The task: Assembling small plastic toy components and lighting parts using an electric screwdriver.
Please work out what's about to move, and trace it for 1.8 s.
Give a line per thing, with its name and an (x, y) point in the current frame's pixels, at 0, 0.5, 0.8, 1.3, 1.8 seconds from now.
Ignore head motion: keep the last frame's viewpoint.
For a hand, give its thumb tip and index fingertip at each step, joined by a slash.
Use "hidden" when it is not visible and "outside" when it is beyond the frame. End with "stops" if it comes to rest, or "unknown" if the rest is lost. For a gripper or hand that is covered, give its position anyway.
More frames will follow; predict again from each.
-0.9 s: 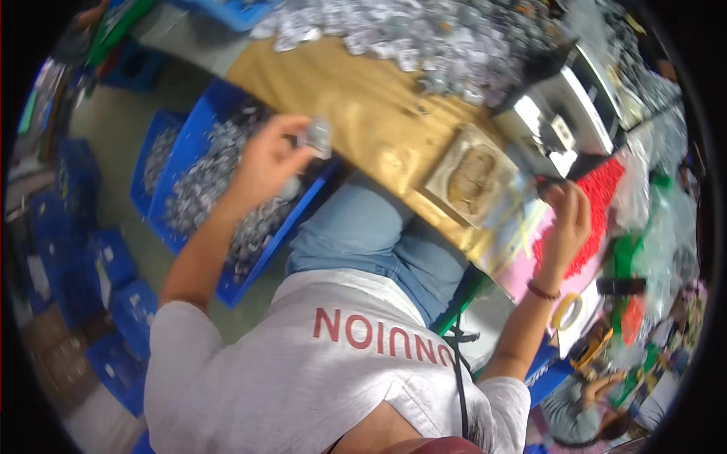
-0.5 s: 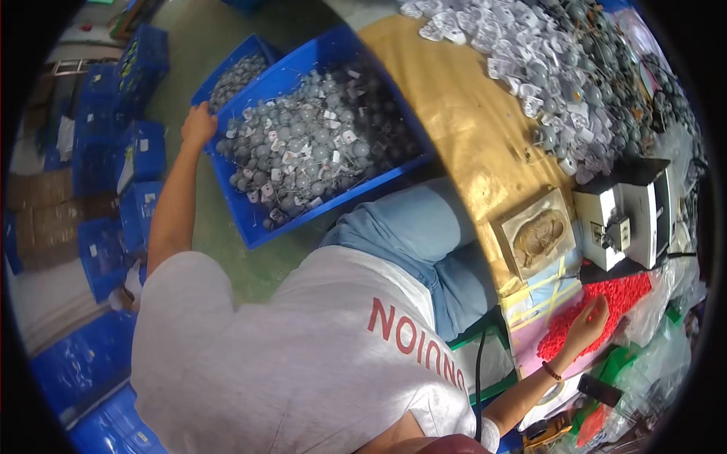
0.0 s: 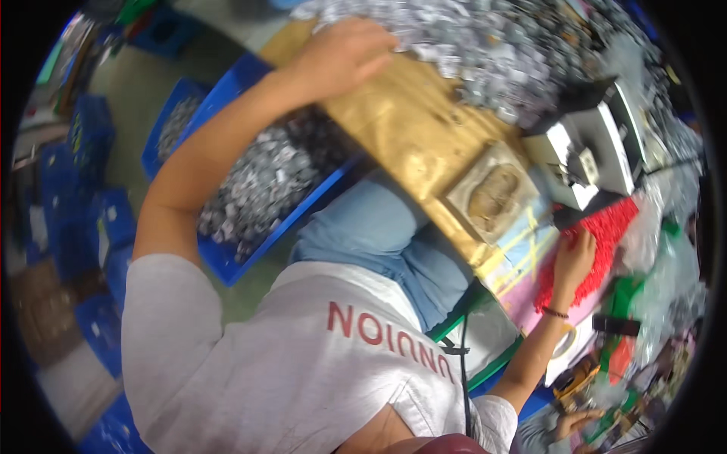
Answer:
small white plastic shell: hidden hidden (526, 98) (510, 189) (505, 194)
left hand: (382, 60)/(391, 44) (499, 124)/(506, 125) (506, 123)/(514, 119) (489, 199)/(498, 191) (493, 194)/(503, 188)

